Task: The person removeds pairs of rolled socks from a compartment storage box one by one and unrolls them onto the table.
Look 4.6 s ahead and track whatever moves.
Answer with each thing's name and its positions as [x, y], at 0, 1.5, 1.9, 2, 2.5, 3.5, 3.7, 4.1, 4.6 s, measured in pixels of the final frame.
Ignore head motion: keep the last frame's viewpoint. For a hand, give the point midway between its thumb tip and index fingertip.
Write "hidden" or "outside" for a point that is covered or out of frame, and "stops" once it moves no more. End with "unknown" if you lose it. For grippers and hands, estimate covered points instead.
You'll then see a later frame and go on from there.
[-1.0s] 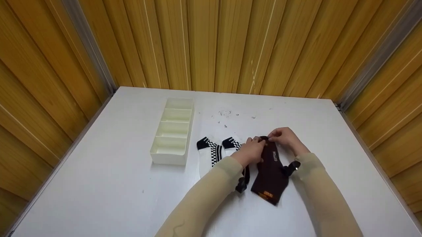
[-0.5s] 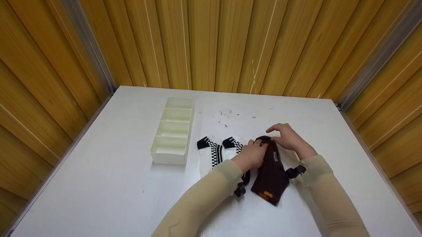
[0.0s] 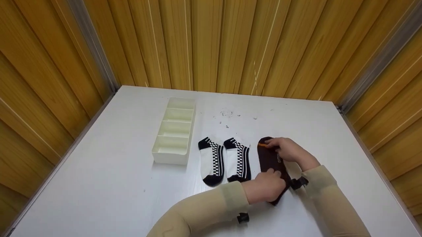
maroon sock with orange marks: [272, 166] [286, 159] [281, 161] [279, 160] [271, 162] [270, 162] stops
maroon sock with orange marks: [271, 167] [286, 160] [281, 163] [279, 162] [270, 163] hidden hidden hidden hidden
left hand: [282, 192] [280, 174] [281, 161] [280, 160] [273, 164] [281, 170] [285, 184] [284, 190] [280, 190]
right hand: [275, 150] [316, 166] [304, 181] [300, 183] [281, 189] [285, 147] [289, 135] [283, 136] [282, 136]

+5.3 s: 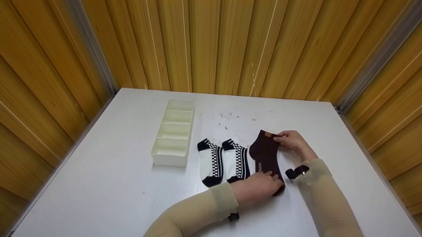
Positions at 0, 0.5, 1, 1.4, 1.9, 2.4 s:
maroon sock with orange marks: [266, 161] [270, 154] [294, 158] [295, 165] [294, 165] hidden
left hand: [281, 188] [290, 185] [312, 193] [315, 201] [318, 210] unknown
right hand: [277, 141] [283, 135] [306, 140] [305, 147] [304, 147] unknown

